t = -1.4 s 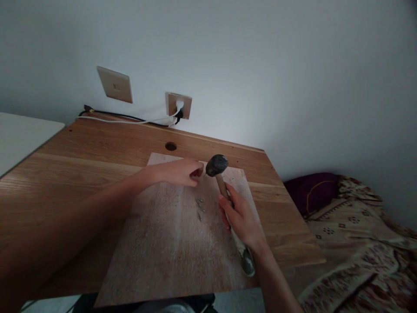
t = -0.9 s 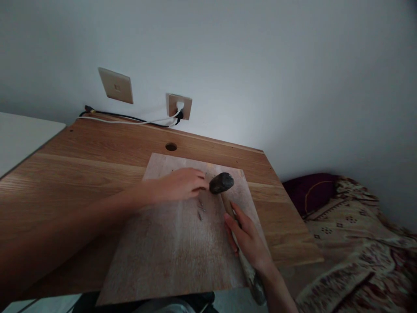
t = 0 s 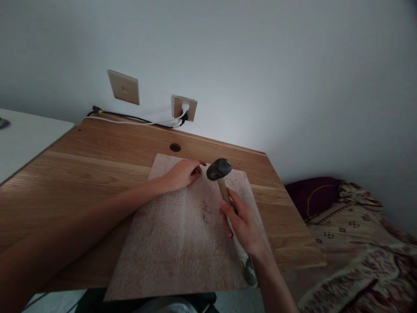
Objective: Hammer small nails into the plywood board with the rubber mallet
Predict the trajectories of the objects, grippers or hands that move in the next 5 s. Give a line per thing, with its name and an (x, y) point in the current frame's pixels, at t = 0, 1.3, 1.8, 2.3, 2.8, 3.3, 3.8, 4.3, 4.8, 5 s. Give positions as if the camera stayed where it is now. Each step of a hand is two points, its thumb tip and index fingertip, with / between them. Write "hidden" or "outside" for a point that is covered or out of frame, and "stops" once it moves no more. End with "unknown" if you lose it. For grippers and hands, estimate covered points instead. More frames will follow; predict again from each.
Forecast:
rubber mallet with black head and white-wrapped handle: (231, 214) (233, 227) (234, 228) (234, 224) (233, 224) (233, 224) (232, 202) (217, 200) (215, 204) (213, 207)
left hand: (199, 174)/(206, 168) (191, 173)/(192, 174) (191, 173)/(194, 174) (191, 172)/(196, 169) (194, 173)/(195, 174) (193, 172)/(193, 172) (192, 172)/(193, 173) (191, 174)/(197, 164) (190, 173)/(199, 161) (190, 173)/(197, 160)
right hand: (219, 201)/(215, 196) (223, 209)/(218, 213) (223, 209)/(221, 214) (224, 210)/(218, 205) (222, 210)/(219, 211) (223, 209)/(218, 204) (220, 190)/(216, 187) (215, 193)/(206, 178) (212, 197)/(203, 179) (208, 199)/(200, 181)

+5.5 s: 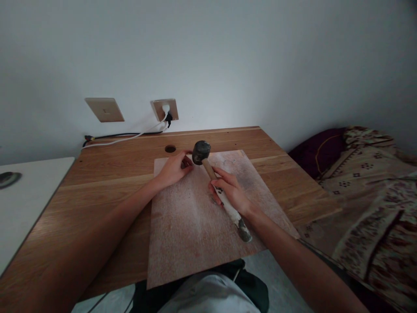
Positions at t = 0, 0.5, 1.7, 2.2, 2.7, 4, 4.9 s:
rubber mallet with black head and white-wrapped handle: (219, 188) (218, 187) (218, 188) (217, 190) (216, 188) (217, 189) (233, 178)
left hand: (190, 167)/(194, 155) (190, 168)/(194, 157) (189, 167)/(194, 159) (188, 168)/(192, 161) (190, 167)/(192, 161) (190, 167)/(194, 157) (210, 201)/(211, 204)
right hand: (210, 183)/(200, 170) (209, 184)/(199, 171) (209, 185)/(199, 172) (208, 186)/(198, 172) (207, 187)/(198, 172) (208, 186)/(199, 171) (226, 168)/(224, 166)

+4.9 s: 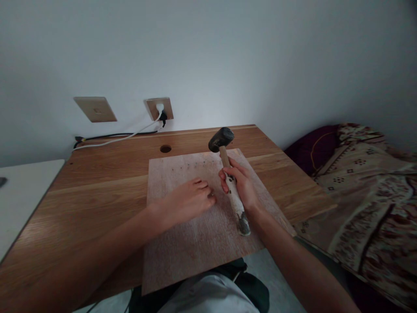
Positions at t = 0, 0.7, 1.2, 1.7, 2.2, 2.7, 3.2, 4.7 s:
rubber mallet with black head and white-wrapped handle: (230, 177) (228, 179) (229, 178) (229, 178) (229, 178) (229, 180) (228, 181) (218, 183)
small metal nail: hidden (214, 204) (217, 195) (196, 172) (188, 170) (189, 169) (187, 164) (183, 166)
left hand: (207, 202)/(208, 204) (208, 201)/(207, 204) (205, 195)/(208, 197) (188, 176)/(190, 178) (182, 175)/(185, 177) (184, 172)/(189, 171) (183, 167)/(187, 164) (181, 168)/(184, 161)
right hand: (222, 168)/(221, 166) (220, 170)/(221, 171) (221, 169)/(221, 169) (221, 169)/(221, 170) (221, 169)/(220, 168) (221, 169)/(221, 170) (220, 170)/(219, 169) (207, 175)/(199, 166)

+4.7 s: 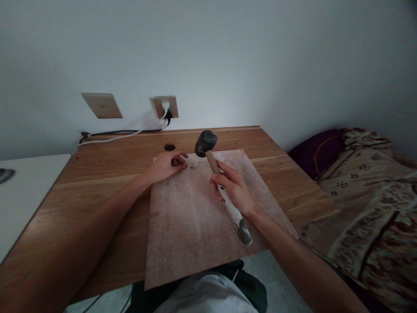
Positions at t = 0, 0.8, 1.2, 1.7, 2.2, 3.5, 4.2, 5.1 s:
rubber mallet with black head and white-wrapped handle: (222, 183) (205, 187) (206, 187) (213, 183) (215, 183) (208, 186) (205, 190) (198, 191)
right hand: (211, 174)/(203, 164) (196, 183)/(187, 172) (196, 184)/(188, 171) (203, 177)/(196, 167) (205, 173)/(199, 166) (199, 182)/(191, 170) (195, 187)/(186, 175) (186, 186)/(180, 179)

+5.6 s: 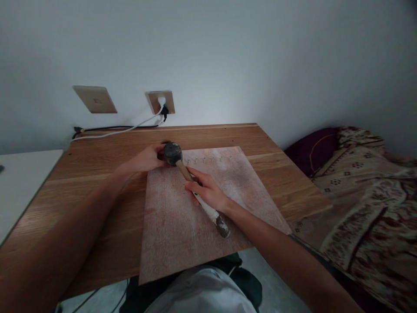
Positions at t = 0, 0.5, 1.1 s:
rubber mallet with black head and white-wrapped handle: (194, 187) (208, 180) (219, 196)
left hand: (174, 165)/(176, 158) (174, 167)/(177, 157) (173, 155)/(176, 153)
right hand: (183, 184)/(176, 175) (197, 168)/(197, 157) (224, 188)/(217, 189)

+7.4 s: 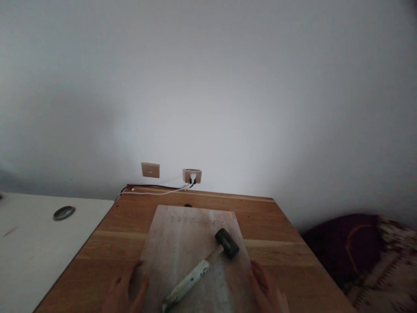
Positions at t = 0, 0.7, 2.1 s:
plywood board: (197, 263) (272, 262) (220, 263)
left hand: (143, 275)/(140, 266) (241, 302)/(246, 277) (194, 203)/(195, 206)
right hand: (251, 275)/(246, 267) (331, 276)/(330, 269) (245, 209)/(241, 211)

